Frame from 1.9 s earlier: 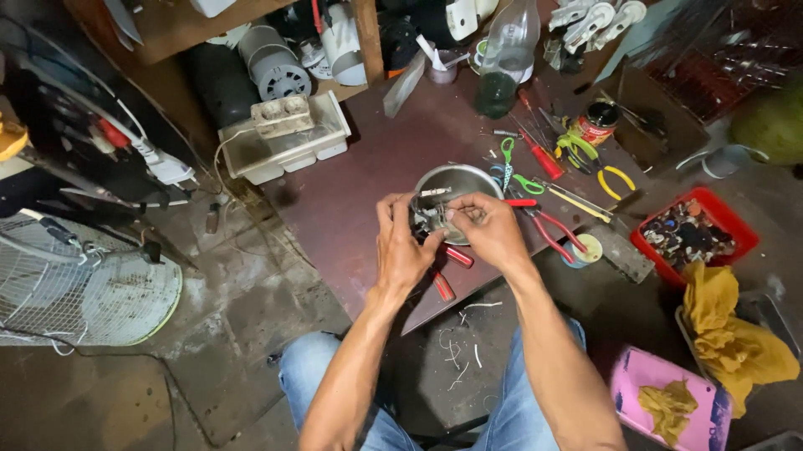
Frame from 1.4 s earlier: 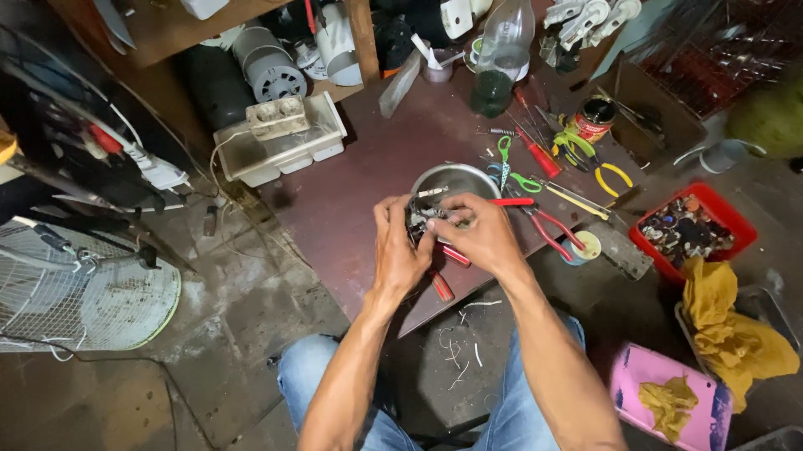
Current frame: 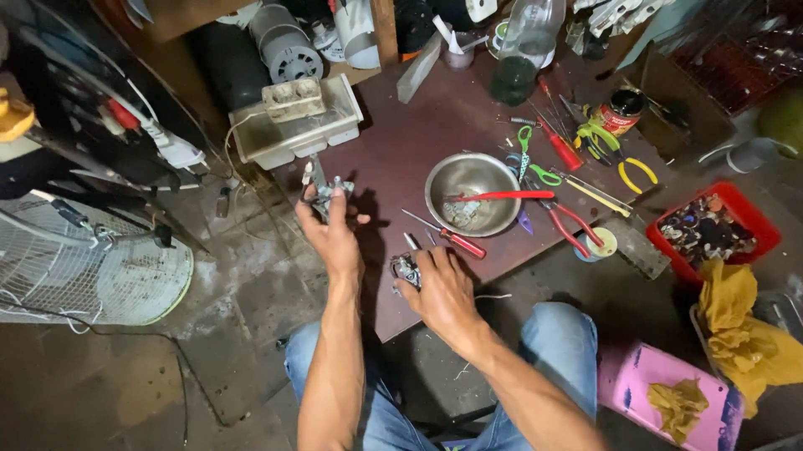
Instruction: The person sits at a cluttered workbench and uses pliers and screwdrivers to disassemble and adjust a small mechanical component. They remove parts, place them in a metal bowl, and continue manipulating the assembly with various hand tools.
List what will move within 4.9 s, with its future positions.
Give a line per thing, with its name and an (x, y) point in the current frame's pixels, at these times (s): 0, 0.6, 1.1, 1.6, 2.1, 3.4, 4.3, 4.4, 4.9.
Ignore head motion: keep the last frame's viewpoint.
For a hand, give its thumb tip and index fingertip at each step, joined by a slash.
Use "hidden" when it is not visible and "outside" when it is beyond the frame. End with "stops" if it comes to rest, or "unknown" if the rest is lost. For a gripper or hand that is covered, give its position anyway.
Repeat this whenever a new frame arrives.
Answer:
grey metal valve assembly: (324, 195) (329, 200) (347, 190) (377, 194) (381, 192) (453, 207) (441, 209) (442, 207) (371, 209)
metal igniter mechanism with mounting plate: (408, 264) (503, 131) (489, 127) stops
small metal bracket with tube and white electrode: (311, 174) (315, 180) (329, 164) (359, 167) (370, 164) (464, 191) (464, 195) (467, 190) (357, 196)
left hand: (339, 189)/(316, 187) (339, 198)/(319, 194) (306, 192)/(334, 177) (330, 206)/(364, 178) (336, 211)/(372, 177) (455, 236)/(430, 220) (441, 243)/(402, 226) (419, 241)/(397, 211) (344, 198)/(376, 193)
right hand: (402, 286)/(417, 257) (497, 152)/(511, 136) (483, 123)/(494, 114) (390, 365)/(416, 351) (389, 368)/(419, 359) (441, 234)/(463, 216) (440, 232)/(443, 229) (447, 230)/(448, 227) (437, 263)/(447, 257)

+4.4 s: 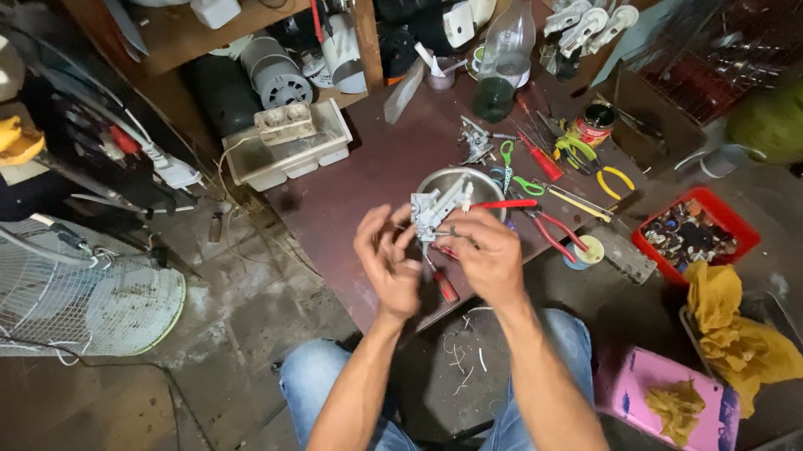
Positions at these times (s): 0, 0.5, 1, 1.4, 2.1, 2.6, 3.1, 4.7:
grey metal valve assembly: (430, 215) (363, 222) (347, 234) (344, 235) (336, 243) (343, 247) (339, 245) (333, 319)
long red-handled screwdriver: (436, 245) (436, 245) (439, 247) (437, 244) (390, 309) (395, 314) (379, 303) (384, 382)
small metal bracket with tube and white electrode: (453, 198) (349, 211) (328, 220) (324, 222) hidden hidden hidden hidden
left hand: (411, 249)/(388, 221) (337, 213)/(368, 207) (319, 231)/(347, 225) (315, 233)/(345, 227) (317, 237)/(340, 243) (321, 240)/(347, 247) (316, 243)/(342, 251) (308, 319)/(332, 321)
right hand: (437, 236)/(437, 234) (430, 272)/(438, 265) (451, 260)/(460, 259) (444, 269)/(449, 256) (395, 322)/(386, 293) (402, 305)/(380, 297) (385, 308)/(374, 296) (390, 392)/(379, 370)

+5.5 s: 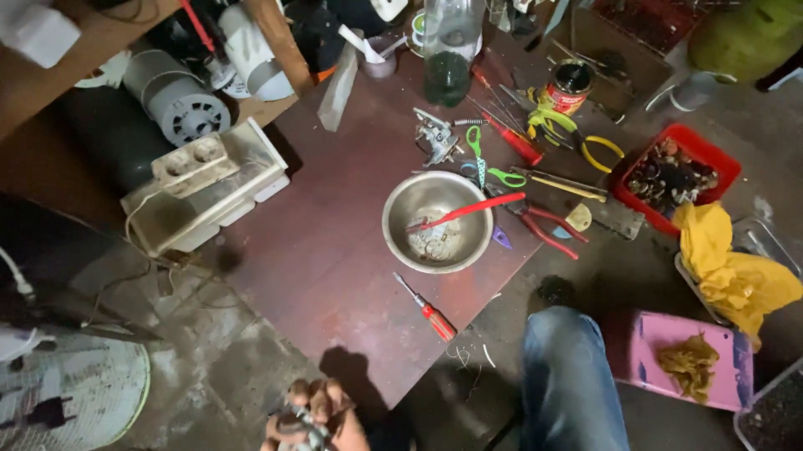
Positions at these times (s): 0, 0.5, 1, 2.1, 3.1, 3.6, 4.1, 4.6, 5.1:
grey metal valve assembly: hidden hidden (324, 406) (354, 298) (361, 297) (363, 294) (370, 300) (374, 298) (376, 293)
long red-handled screwdriver: hidden hidden (376, 444) (413, 298) (429, 307) (424, 294) (435, 313) (444, 316) (436, 315)
small metal bracket with tube and white electrode: hidden hidden hidden (358, 264) (365, 263) (367, 260) (375, 266) (378, 263) (379, 259)

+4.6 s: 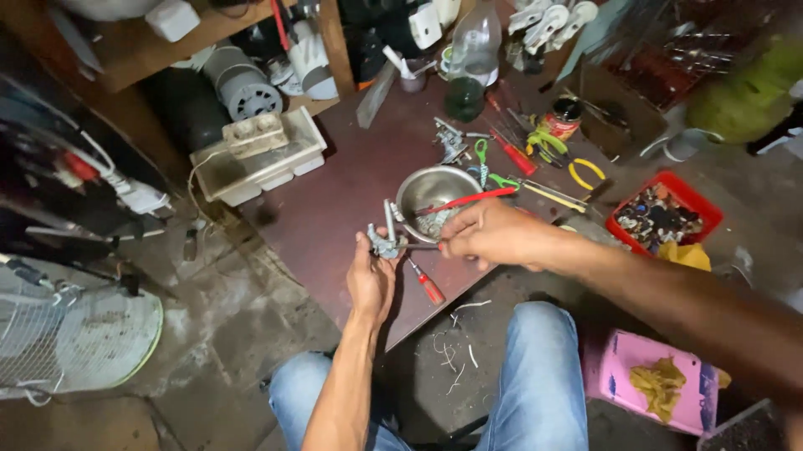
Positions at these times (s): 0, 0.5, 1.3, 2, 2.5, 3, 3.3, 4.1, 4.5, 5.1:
grey metal valve assembly: (384, 244) (386, 242) (384, 242) (379, 242) (384, 243) (381, 242) (374, 241) (350, 244) (305, 254) (356, 254)
long red-handled screwdriver: (438, 247) (432, 247) (437, 239) (430, 237) (444, 218) (453, 211) (445, 202) (389, 247) (349, 230) (402, 250)
small metal bracket with tube and white electrode: (391, 217) (392, 216) (390, 216) (382, 216) (385, 217) (380, 219) (378, 219) (353, 220) (293, 235) (360, 233)
left hand: (358, 232)/(384, 229) (360, 232)/(386, 229) (354, 233)/(383, 231) (351, 233)/(378, 230) (354, 234)/(383, 231) (353, 234)/(381, 232) (377, 234)/(384, 233) (357, 237)/(355, 237) (300, 248)/(304, 249) (333, 233)/(358, 242)
right hand: (452, 254)/(448, 243) (452, 255)/(435, 243) (443, 242)/(454, 231) (439, 244)/(440, 235) (433, 242)/(432, 236) (417, 236)/(417, 235) (401, 235)/(399, 234) (373, 251)/(379, 254) (339, 234)/(340, 231) (364, 224)/(369, 233)

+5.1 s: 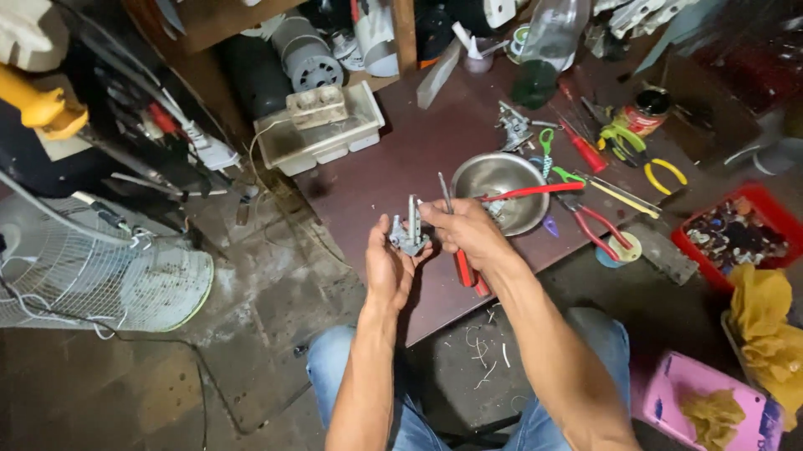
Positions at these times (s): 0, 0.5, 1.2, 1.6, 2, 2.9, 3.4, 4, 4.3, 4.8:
grey metal valve assembly: (406, 237) (419, 245) (419, 232) (426, 233) (410, 230) (407, 243) (405, 244) (405, 248) (398, 241) (409, 239)
long red-handled screwdriver: (455, 238) (473, 249) (459, 252) (487, 237) (513, 224) (453, 320) (449, 321) (436, 319) (428, 301) (468, 276)
small metal bracket with tube and white electrode: (414, 215) (438, 226) (438, 238) (446, 240) (447, 263) stops
left hand: (385, 213)/(409, 225) (397, 222)/(414, 230) (403, 232)/(425, 225) (407, 233)/(429, 229) (381, 219)/(412, 218) (390, 218)/(395, 228) (385, 219)/(390, 229) (379, 222)/(394, 233) (369, 218)/(384, 225) (376, 219)/(389, 224)
right hand: (420, 207)/(423, 217) (445, 215)/(445, 231) (434, 245)/(443, 258) (442, 252)/(449, 251) (492, 219)/(502, 221) (453, 329)/(443, 302) (449, 326)/(439, 302) (438, 312)/(417, 311) (429, 304)/(411, 300) (467, 281)/(459, 271)

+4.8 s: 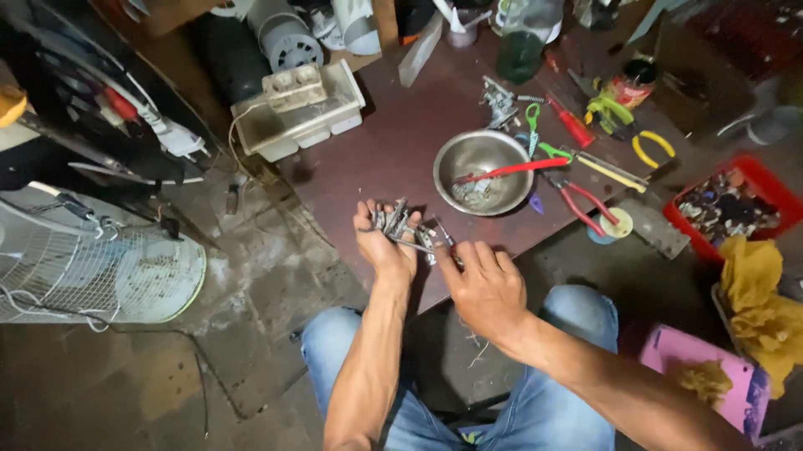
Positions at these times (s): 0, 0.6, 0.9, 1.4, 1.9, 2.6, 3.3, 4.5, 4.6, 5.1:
grey metal valve assembly: (394, 222) (390, 224) (391, 224) (393, 223) (390, 221) (383, 217) (389, 215) (364, 216) (341, 218) (319, 226)
long red-handled screwdriver: (450, 257) (445, 251) (463, 242) (469, 236) (467, 225) (463, 223) (468, 218) (468, 201) (459, 197) (418, 178)
left hand: (359, 203)/(373, 207) (358, 214)/(372, 215) (358, 214)/(373, 216) (360, 216)/(377, 220) (359, 213)/(376, 213) (352, 215)/(368, 213) (360, 215)/(375, 211) (351, 217)/(347, 218) (330, 223)/(328, 217) (299, 229)/(305, 222)
right hand: (449, 262)/(442, 252) (437, 264)/(441, 246) (429, 247)/(432, 251) (419, 241)/(424, 245) (411, 241)/(415, 238) (415, 234)/(418, 231) (414, 228)/(418, 230) (400, 218)/(421, 220) (392, 211)/(415, 214) (382, 192)/(384, 196)

